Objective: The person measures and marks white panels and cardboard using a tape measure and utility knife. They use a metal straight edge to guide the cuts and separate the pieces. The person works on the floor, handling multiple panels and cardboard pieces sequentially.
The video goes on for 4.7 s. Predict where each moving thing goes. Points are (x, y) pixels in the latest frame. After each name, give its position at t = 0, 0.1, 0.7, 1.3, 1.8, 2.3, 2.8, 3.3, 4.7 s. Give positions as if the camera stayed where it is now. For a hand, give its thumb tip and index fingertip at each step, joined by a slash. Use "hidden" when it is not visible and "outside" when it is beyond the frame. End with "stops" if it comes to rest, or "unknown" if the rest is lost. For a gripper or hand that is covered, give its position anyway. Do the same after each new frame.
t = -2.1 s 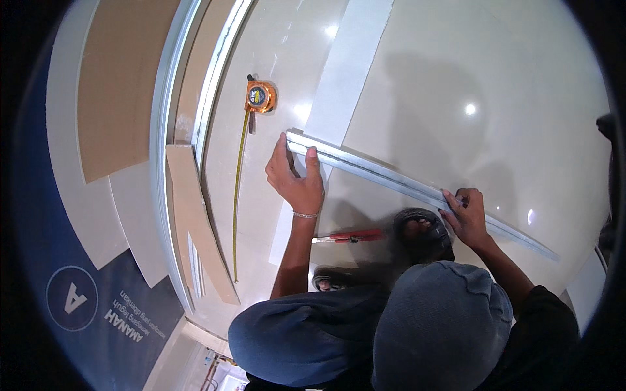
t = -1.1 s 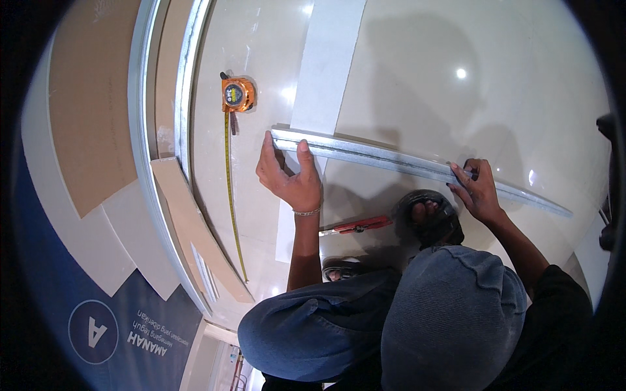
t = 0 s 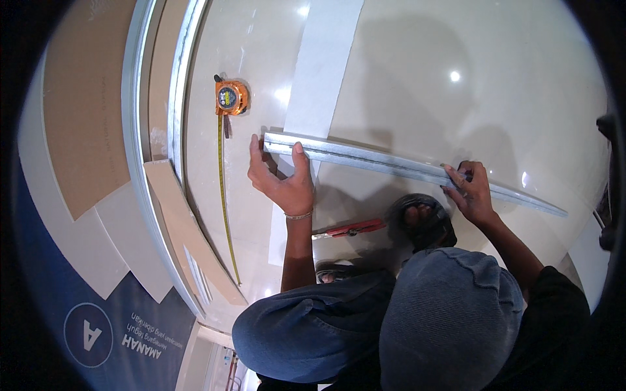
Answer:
long metal straight edge: (399, 166) (400, 167) (427, 189) (432, 193) (433, 209) (304, 163) (309, 167) (362, 183) (402, 119)
red utility knife: (352, 229) (352, 229) (352, 229) (345, 225) (340, 126) (348, 127) (357, 127) (365, 128) (399, 138)
white panel strip: (309, 111) (309, 111) (309, 111) (309, 111) (309, 111) (309, 111) (309, 111) (309, 111) (307, 147)
left hand: (298, 146)/(263, 138) (296, 146)/(268, 139) (329, 152)/(282, 136) (330, 153)/(283, 138) (333, 152)/(274, 136) (333, 151)/(276, 137) (338, 151)/(277, 137) (329, 151)/(274, 135) (326, 164)/(280, 143)
right hand: (447, 191)/(446, 166) (448, 191)/(446, 166) (382, 239)/(371, 231) (353, 235)/(348, 220) (346, 141)/(352, 122) (334, 160)/(310, 126) (356, 158)/(331, 132) (365, 140)/(358, 110) (405, 143)/(408, 125)

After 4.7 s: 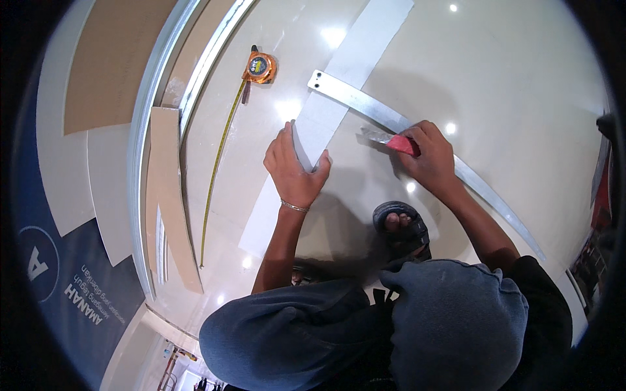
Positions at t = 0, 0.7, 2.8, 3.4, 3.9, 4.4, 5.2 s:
long metal straight edge: (403, 125) (451, 69) (488, 85) stops
red utility knife: (396, 143) (461, 76) (388, 145) (330, 130) (312, 111) (276, 184) hidden
white panel strip: (317, 125) (302, 157) (267, 236) (261, 200) (271, 184) (258, 176) (238, 180)
left hand: (323, 157)/(288, 123) (307, 185)/(275, 150) (266, 236)/(252, 221) (245, 198)/(256, 189) (286, 209)/(254, 193) (262, 201)/(251, 193) (247, 198)/(237, 192)
right hand: (399, 152)/(405, 136) (446, 83)/(458, 72) (393, 148)/(380, 130) (304, 147)/(317, 132) (284, 130)/(309, 110) (281, 188)/(280, 178) (264, 187)/(265, 180)

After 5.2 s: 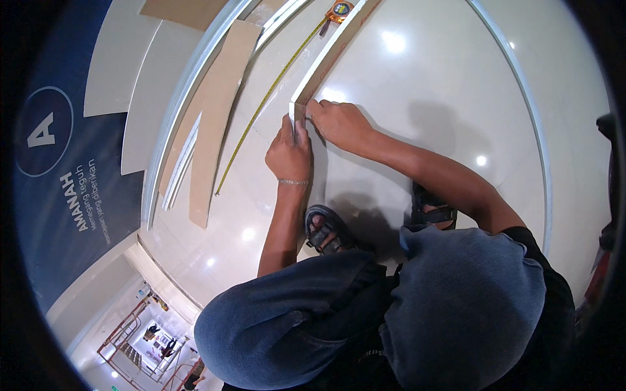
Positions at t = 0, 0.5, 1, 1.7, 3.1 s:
red utility knife: hidden hidden (300, 106) hidden (307, 122)
white panel strip: (301, 96) (299, 99) (298, 95) (273, 91) (276, 92)
left hand: (298, 123)/(289, 116) (299, 125)/(289, 116) (297, 125)/(287, 116) (273, 113)/(265, 110) (279, 118)/(266, 112)
right hand: (318, 118)/(321, 112) (318, 119)/(319, 114) (317, 116)/(316, 112) (291, 110)/(294, 106) (288, 102)/(286, 111)

